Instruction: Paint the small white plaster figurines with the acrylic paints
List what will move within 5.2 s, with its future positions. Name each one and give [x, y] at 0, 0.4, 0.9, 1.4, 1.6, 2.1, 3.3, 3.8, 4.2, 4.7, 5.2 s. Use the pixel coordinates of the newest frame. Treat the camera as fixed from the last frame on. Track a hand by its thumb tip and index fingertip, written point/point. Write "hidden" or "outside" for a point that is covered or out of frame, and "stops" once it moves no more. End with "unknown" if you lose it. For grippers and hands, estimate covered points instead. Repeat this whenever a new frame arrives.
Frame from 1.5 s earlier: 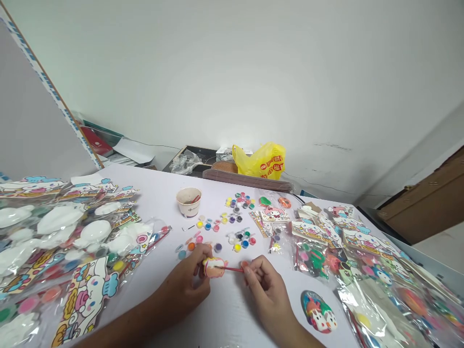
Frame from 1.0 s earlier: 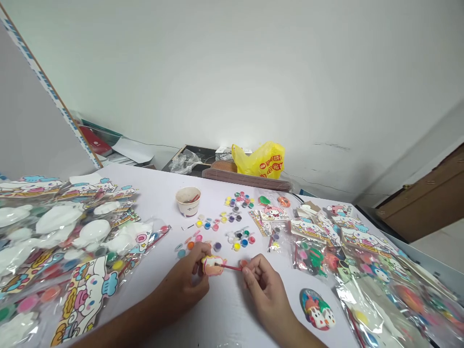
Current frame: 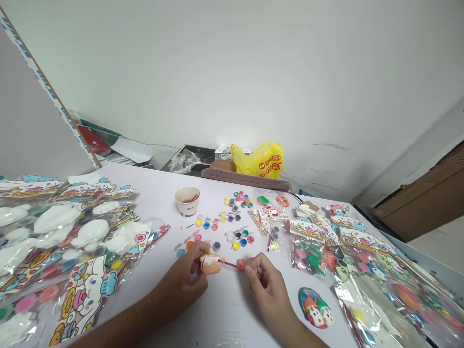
small peach and yellow plaster figurine: [211, 264] [211, 264] [213, 268] [219, 293] [219, 292] [219, 292] [219, 292] [219, 292] [217, 287] stops
thin red paintbrush: [233, 265] [232, 267] [236, 276] [223, 244] [218, 244] [218, 244] [218, 243] [217, 242] [218, 242] [216, 244] [214, 247]
left hand: [203, 275]/[210, 260] [203, 275]/[210, 260] [202, 279]/[210, 267] [197, 307]/[215, 292] [196, 307]/[213, 294] [196, 307]/[213, 292] [196, 307]/[211, 294] [195, 306]/[211, 293] [196, 301]/[212, 286] stops
right hand: [247, 265]/[251, 281] [247, 266]/[251, 282] [252, 261]/[252, 284] [226, 241]/[233, 249] [221, 241]/[225, 247] [219, 246]/[223, 250] [221, 242]/[226, 247] [223, 238]/[224, 246] [223, 238]/[224, 244] [223, 244]/[224, 251] [222, 248]/[225, 256]

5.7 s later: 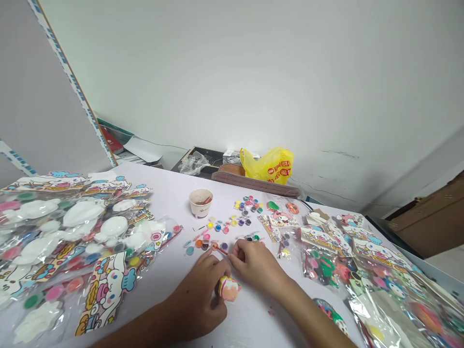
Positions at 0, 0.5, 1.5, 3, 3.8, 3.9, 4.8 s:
small peach and yellow plaster figurine: [229, 289] [228, 288] [230, 279] stops
thin red paintbrush: [225, 252] [225, 251] [272, 261] [243, 281] stops
left hand: [210, 301]/[226, 287] [209, 300]/[224, 287] [214, 291]/[224, 280] stops
right hand: [234, 256]/[236, 264] [234, 254]/[237, 262] [278, 266]/[276, 287] [256, 280]/[263, 298] [255, 286]/[263, 303] stops

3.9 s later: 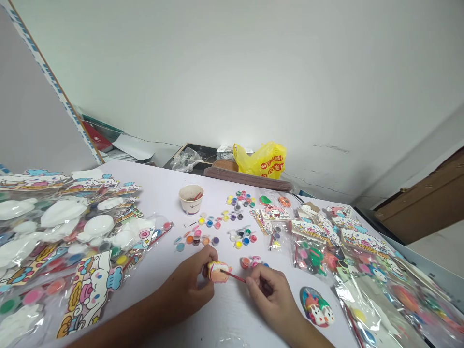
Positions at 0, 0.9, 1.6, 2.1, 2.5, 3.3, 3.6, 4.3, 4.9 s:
small peach and yellow plaster figurine: [219, 273] [219, 272] [220, 273] [220, 273] [219, 273] [219, 272] [219, 271] [217, 271] [220, 284]
thin red paintbrush: [235, 276] [234, 276] [232, 277] [233, 277] [230, 277] [233, 277] [232, 280] [240, 273] [227, 238]
left hand: [206, 283]/[212, 275] [206, 283]/[212, 274] [205, 285]/[212, 276] [206, 285]/[213, 275] [206, 286]/[213, 277] [206, 284]/[212, 275] [205, 282]/[213, 272] [204, 283]/[211, 273] [199, 299]/[215, 282]
right hand: [246, 278]/[254, 294] [245, 277]/[252, 293] [245, 278]/[252, 294] [244, 277]/[252, 294] [244, 278]/[252, 295] [246, 278]/[256, 294] [246, 280]/[256, 295] [250, 272]/[258, 289] [230, 240]/[232, 243]

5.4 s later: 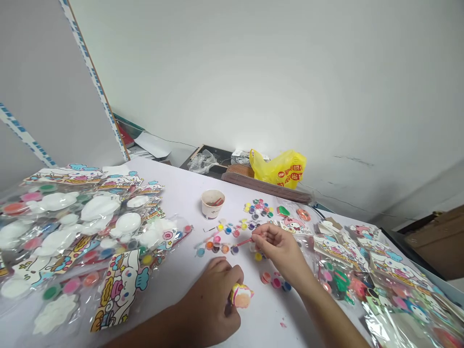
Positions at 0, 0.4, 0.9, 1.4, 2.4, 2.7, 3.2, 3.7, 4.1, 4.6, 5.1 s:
small peach and yellow plaster figurine: [241, 297] [242, 296] [241, 296] [242, 295] [241, 297] [242, 299] [242, 300] [242, 297] [242, 286] stops
thin red paintbrush: [249, 240] [250, 243] [242, 243] [240, 247] [236, 252] [236, 253] [239, 250] [244, 245] [270, 275] [262, 291] [265, 291]
left hand: [223, 313]/[238, 296] [223, 311]/[238, 295] [222, 311]/[238, 294] [223, 311]/[237, 295] [222, 311]/[239, 297] [223, 315]/[240, 299] [223, 313]/[241, 300] [222, 311]/[239, 297] [225, 297]/[236, 284] stops
right hand: [252, 235]/[253, 239] [257, 234]/[252, 240] [247, 240]/[244, 244] [243, 247]/[237, 250] [243, 251]/[238, 257] [243, 251]/[239, 256] [246, 243]/[244, 253] [252, 237]/[251, 248] [280, 275]/[279, 284] [276, 297]/[272, 304] [276, 296]/[273, 305]

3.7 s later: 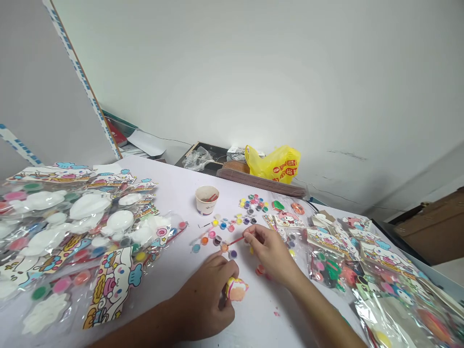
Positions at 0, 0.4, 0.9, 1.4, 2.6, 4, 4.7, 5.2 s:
small peach and yellow plaster figurine: [236, 289] [237, 278] stops
thin red paintbrush: [239, 239] [264, 267] [256, 283] [260, 282] [259, 285] [259, 282] [258, 283] [259, 286]
left hand: [217, 304]/[234, 289] [220, 290]/[230, 277] [222, 288]/[231, 277] stops
right hand: [246, 231]/[245, 241] [273, 266]/[272, 275] [269, 287]/[266, 294] [270, 287]/[267, 295] [270, 289]/[269, 300] [269, 289]/[270, 299] [269, 291]/[270, 304] [268, 294]/[270, 307]

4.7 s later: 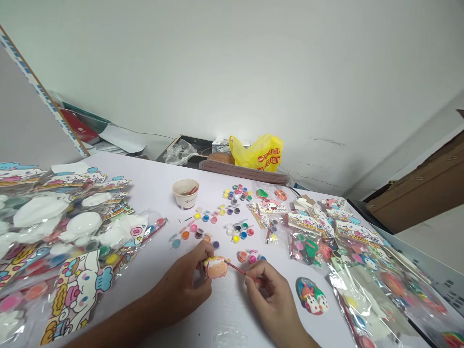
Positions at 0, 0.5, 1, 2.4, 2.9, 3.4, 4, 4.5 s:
thin red paintbrush: [239, 270] [239, 273] [237, 271] [236, 271] [236, 271] [236, 271] [237, 275] [233, 279]
right hand: [249, 277]/[250, 288] [248, 279]/[250, 291] [247, 278]/[248, 289] [247, 278]/[249, 289] [247, 278]/[249, 288] [247, 278]/[249, 289] [247, 280]/[249, 292] [244, 284]/[243, 296]

